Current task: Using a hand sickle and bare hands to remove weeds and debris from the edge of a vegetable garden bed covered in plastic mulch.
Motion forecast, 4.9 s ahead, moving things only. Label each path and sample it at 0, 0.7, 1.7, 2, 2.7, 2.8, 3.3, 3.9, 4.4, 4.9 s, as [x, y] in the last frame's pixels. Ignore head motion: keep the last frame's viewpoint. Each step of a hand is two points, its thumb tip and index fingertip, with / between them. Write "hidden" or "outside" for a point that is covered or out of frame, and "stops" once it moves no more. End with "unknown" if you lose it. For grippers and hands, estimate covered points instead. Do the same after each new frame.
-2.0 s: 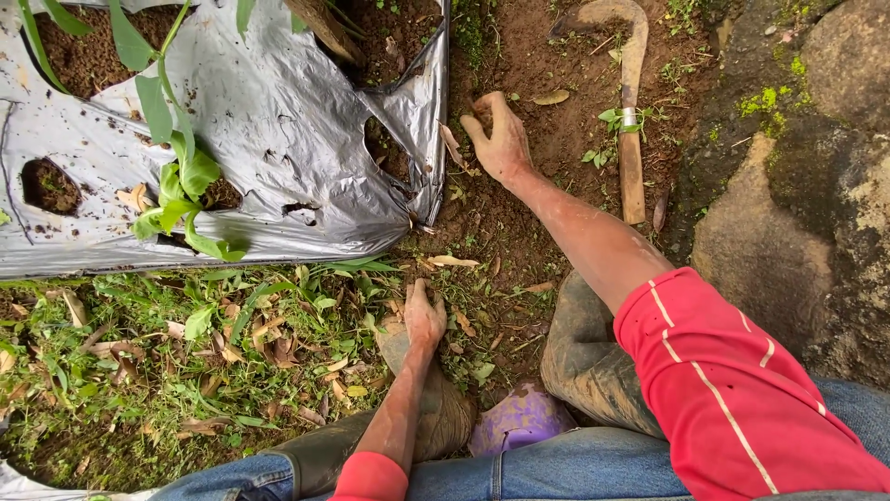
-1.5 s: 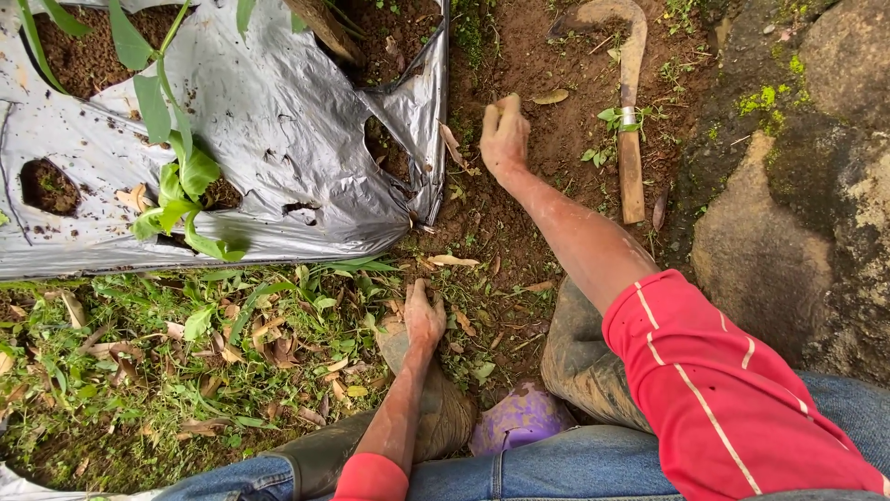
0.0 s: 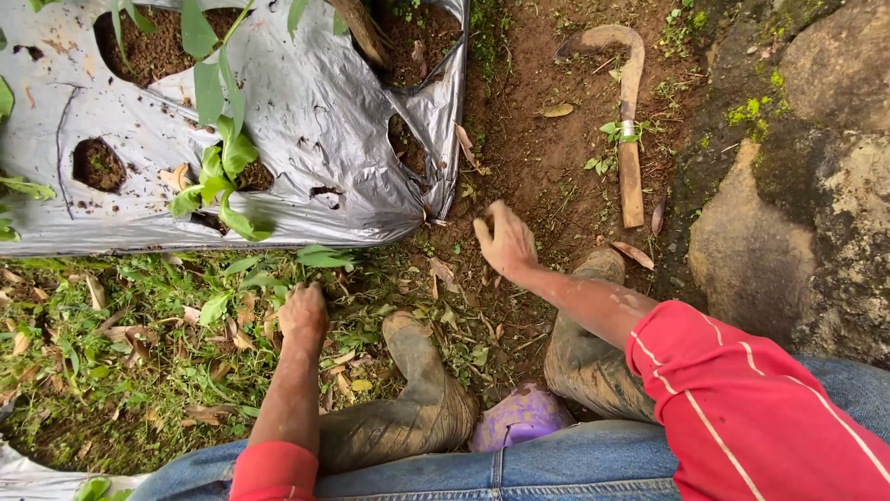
hand sickle with wooden handle: [629, 129] [629, 129] [629, 129] [629, 129] [628, 126] [622, 133] [587, 133] stops
pale pinkish dry leaf: [466, 145] [500, 134] [565, 136] [493, 176] [528, 186] stops
small bunch of green leafy weeds: [612, 131] [612, 131] [612, 131] [612, 131] [612, 131] [612, 131] [612, 131] [612, 131] [618, 97] [637, 81]
left hand: [316, 307]/[323, 298] [352, 293]/[355, 285] [359, 290]/[361, 277] [394, 286]/[384, 269] [441, 292]/[427, 270] [451, 300]/[432, 267] stops
right hand: [474, 222]/[486, 217] [503, 157]/[499, 161] [561, 157]/[569, 148] [499, 202]/[502, 192] [608, 140]/[632, 129] [607, 154]/[639, 152] [645, 115]/[670, 93] [659, 102]/[651, 107] [604, 130]/[610, 125] [655, 107]/[656, 92]

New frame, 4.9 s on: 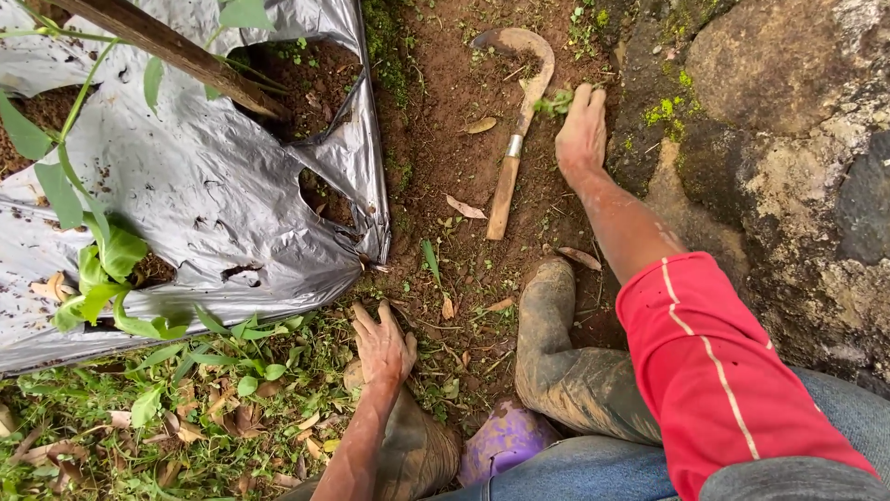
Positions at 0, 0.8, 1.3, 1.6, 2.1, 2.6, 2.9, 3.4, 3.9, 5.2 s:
small bunch of green leafy weeds: [553, 103] [545, 61] [549, 61] [559, 49] [564, 49] [539, 114] [541, 122] [485, 195] hidden hidden
left hand: [409, 338]/[382, 310] [411, 333]/[381, 310] [412, 334]/[381, 309] [413, 333]/[382, 311] [414, 332]/[382, 312] [415, 333]/[383, 310] [412, 340]/[386, 312] [421, 344]/[390, 310] [438, 341]/[406, 323] [431, 341]/[411, 322]
right hand: [575, 113]/[573, 97] [574, 74]/[572, 74] [578, 70]/[580, 58] [587, 60]/[583, 58] [593, 57]/[584, 58] [572, 123]/[569, 99] [562, 142]/[564, 130] [501, 198]/[500, 184] [460, 209]/[452, 202] [534, 177]/[532, 174]

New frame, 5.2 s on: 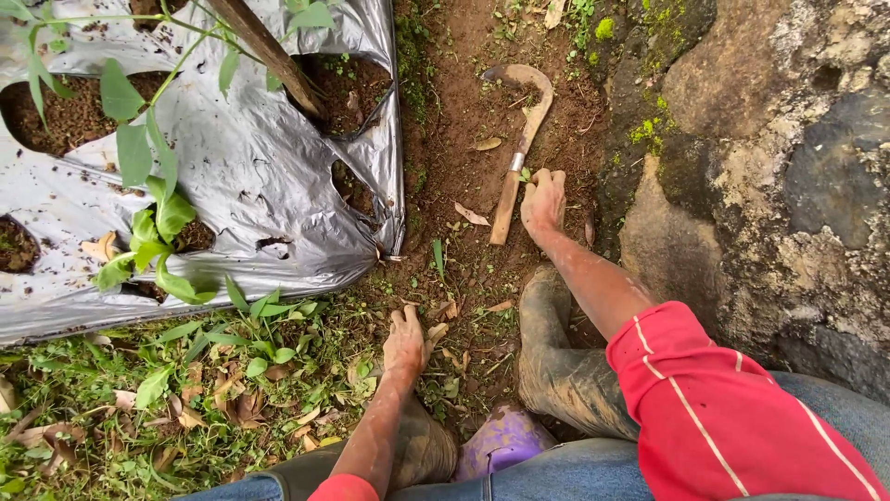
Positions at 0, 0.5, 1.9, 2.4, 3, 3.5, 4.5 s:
hand sickle with wooden handle: [517, 163] [517, 163] hidden [567, 3] outside hidden hidden
left hand: [432, 339]/[413, 319] [428, 350]/[419, 324] [521, 222]/[493, 181] [509, 231]/[489, 191] [511, 256]/[483, 213] stops
right hand: [532, 187]/[530, 185] [403, 251]/[399, 244] unknown

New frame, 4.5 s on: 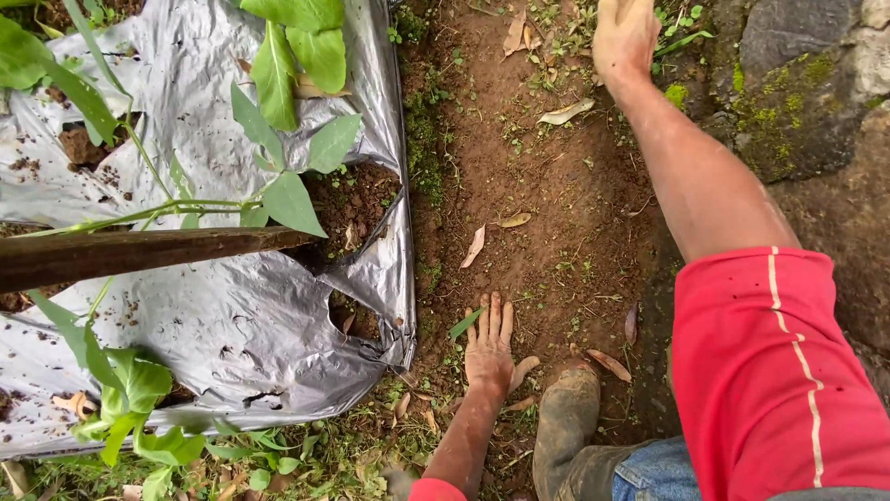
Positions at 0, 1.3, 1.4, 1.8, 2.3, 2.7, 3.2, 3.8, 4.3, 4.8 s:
hand sickle with wooden handle: hidden hidden [572, 37] [555, 60] [553, 33] [548, 66] [593, 41] [524, 23] [628, 0] [591, 121]
right hand: [610, 7]/outside [589, 38]/[598, 31] [568, 92]/[578, 74] [553, 108]/[564, 94] [555, 85]/[563, 77] [561, 114]/[566, 108] [582, 74]/[586, 71] [536, 68]/[551, 58] [605, 44]/[623, 40] [569, 177]/[574, 173]

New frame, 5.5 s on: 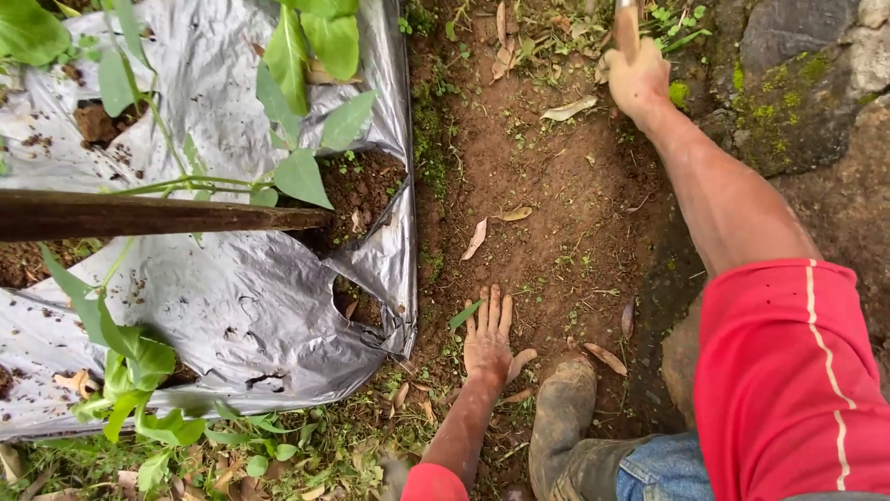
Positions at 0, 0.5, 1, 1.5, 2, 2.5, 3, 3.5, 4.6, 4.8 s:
hand sickle with wooden handle: [626, 14] [584, 69] [620, 7] [584, 119] [614, 19] [588, 130] [540, 75] [622, 19] [617, 151] [586, 209]
clump of cut weeds and dry leaves: [542, 45] [539, 59] [545, 46] [534, 68] [539, 53] [535, 81] [521, 82] [549, 90] [556, 119] [543, 146]
right hand: [615, 62]/[624, 59] [574, 112]/[583, 109] [607, 45]/[622, 47] [573, 164]/[586, 171] [596, 79]/[613, 83] [576, 174]/[590, 179] [539, 123]/[548, 128] [602, 71]/[612, 73] [599, 201]/[614, 206] [576, 256]/[589, 261]

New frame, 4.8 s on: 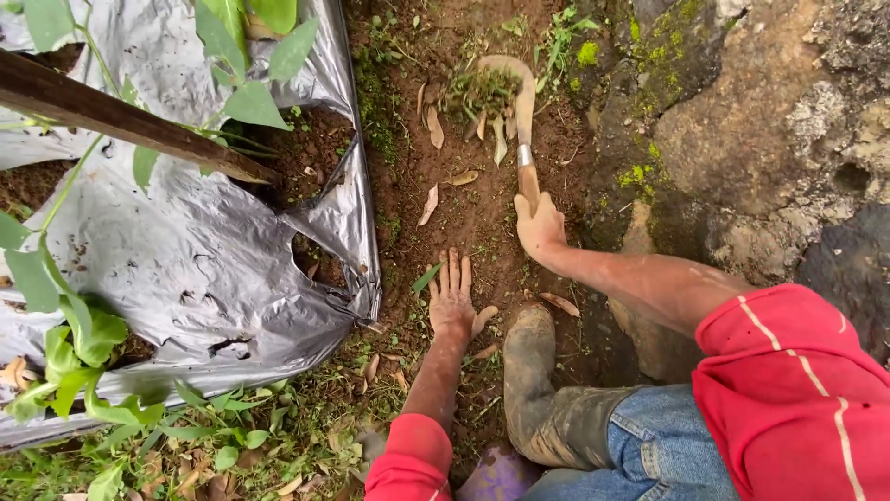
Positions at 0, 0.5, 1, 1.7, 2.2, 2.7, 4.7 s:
hand sickle with wooden handle: [524, 154] [540, 61] [525, 127] [537, 68] [535, 23] [505, 31] [523, 44]
right hand: [520, 197]/[532, 204] [538, 109]/[549, 118] [525, 171]/[533, 178] [530, 122]/[532, 128] [527, 69]/[532, 74] [499, 62]/[503, 68] [375, 31]/[376, 9]

